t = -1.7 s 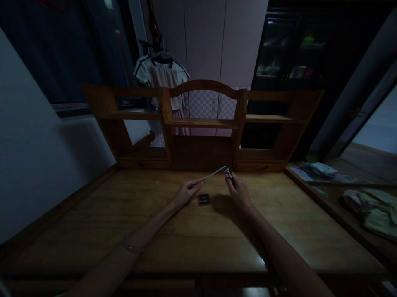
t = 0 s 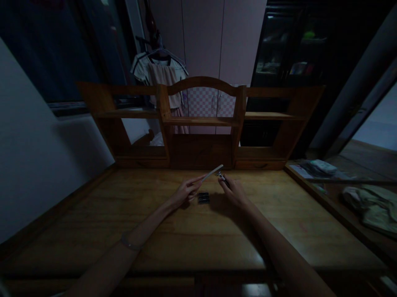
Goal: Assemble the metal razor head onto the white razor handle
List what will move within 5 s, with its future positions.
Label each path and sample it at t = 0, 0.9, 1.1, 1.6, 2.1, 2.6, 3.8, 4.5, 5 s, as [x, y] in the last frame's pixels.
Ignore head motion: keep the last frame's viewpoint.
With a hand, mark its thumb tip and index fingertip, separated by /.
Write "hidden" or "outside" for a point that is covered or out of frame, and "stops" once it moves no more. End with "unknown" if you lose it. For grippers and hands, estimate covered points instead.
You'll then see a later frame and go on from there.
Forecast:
left hand: [201, 184]/[205, 176] [203, 184]/[205, 176] [203, 184]/[206, 176] [202, 183]/[205, 175] [202, 182]/[204, 174] [202, 184]/[205, 175] [204, 185]/[206, 179] [201, 181]/[204, 183] [201, 181]/[201, 189]

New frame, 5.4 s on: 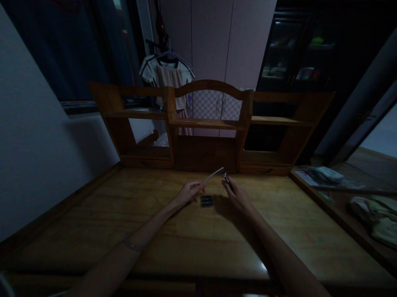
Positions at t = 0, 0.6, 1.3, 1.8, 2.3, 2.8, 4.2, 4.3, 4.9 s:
right hand: [225, 183]/[222, 182] [227, 183]/[227, 189] [229, 186]/[225, 179] [227, 184]/[224, 181] stops

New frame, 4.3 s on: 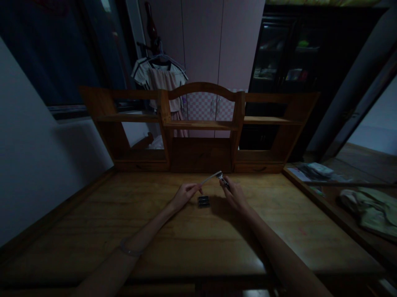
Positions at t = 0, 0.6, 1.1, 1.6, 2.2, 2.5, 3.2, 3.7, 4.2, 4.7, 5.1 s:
long flat white handle: [207, 179] [205, 178] [207, 179] [206, 179] [200, 175] [177, 181] [166, 213] stops
metal-headed razor with dark grip: [226, 184] [226, 184] [227, 183] [227, 185] [228, 189] [234, 184] [237, 183] [237, 184] [237, 184] [236, 185] [233, 183]
small black battery: [203, 197] [203, 197] [203, 197] [203, 197] [203, 197] [203, 197] [203, 197] [203, 197] [203, 197] [203, 196] [207, 187]
left hand: [200, 184]/[202, 193] [198, 184]/[201, 192] [200, 185]/[201, 192] [200, 184]/[201, 193] [195, 180]/[197, 186] [176, 185]/[174, 190] [182, 194]/[181, 194] [203, 200]/[206, 199] [202, 199]/[206, 197] [202, 200]/[202, 196] [208, 192]/[206, 191]
right hand: [222, 183]/[220, 182] [223, 183]/[220, 183] [223, 182]/[221, 183] [220, 184]/[219, 188] [223, 190]/[217, 192] [228, 185]/[225, 185] [233, 180]/[231, 182] [232, 180]/[231, 183] [230, 178]/[229, 184] [230, 178]/[228, 184] [225, 181]/[224, 186]

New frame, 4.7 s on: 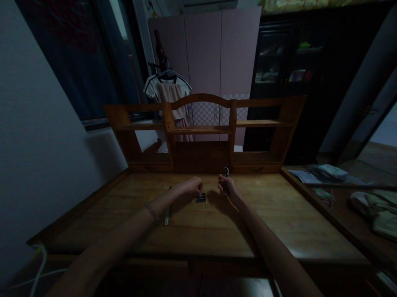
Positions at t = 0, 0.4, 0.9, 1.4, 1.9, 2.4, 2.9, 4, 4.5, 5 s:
metal-headed razor with dark grip: [226, 181] [224, 179] [216, 181] [214, 181] [216, 179] [217, 178] [212, 185] [206, 188] stops
small black battery: [201, 193] [204, 185] [208, 189] [209, 190] [209, 191] [208, 189] [202, 187] stops
left hand: [199, 195]/[200, 192] [203, 187]/[203, 188] [208, 191]/[206, 192] [205, 188]/[205, 187] [204, 189]/[209, 188] [204, 188]/[209, 187] [198, 185]/[202, 184] [198, 188]/[203, 186] [198, 189]/[202, 188] [198, 189]/[201, 190]
right hand: [221, 175]/[220, 181] [217, 178]/[217, 183] [206, 185]/[208, 187] [206, 184]/[208, 188] [206, 184]/[211, 188] [209, 179]/[207, 180] [210, 180]/[216, 193] [205, 187]/[215, 196] [205, 188]/[215, 197] [204, 191]/[213, 200]

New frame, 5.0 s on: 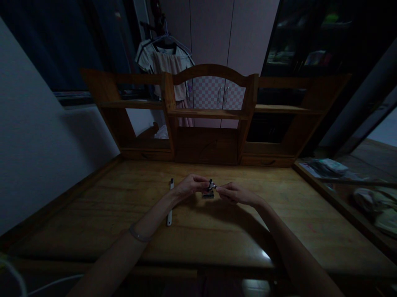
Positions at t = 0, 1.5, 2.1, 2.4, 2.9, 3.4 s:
metal-headed razor with dark grip: [220, 189] [219, 180] [220, 179] [223, 175] [246, 163] [303, 190]
left hand: [209, 185]/[212, 186] [206, 177]/[209, 177] [208, 175]/[211, 178] [197, 170]/[197, 173] [180, 202]/[180, 199] [234, 201]/[232, 202]
right hand: [219, 189]/[227, 199] [219, 183]/[218, 183] [220, 182]/[218, 181] [222, 179]/[221, 179] [247, 167]/[244, 168] [302, 193]/[304, 197]

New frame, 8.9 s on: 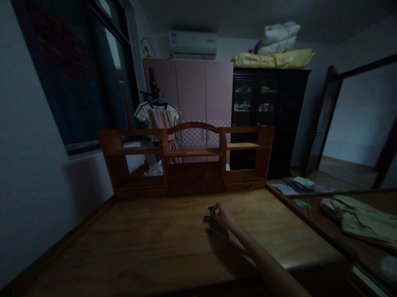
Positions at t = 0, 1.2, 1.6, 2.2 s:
right hand: [213, 213]/[214, 209] [187, 227]/[187, 231] [204, 210]/[207, 214] [212, 216]/[214, 216]

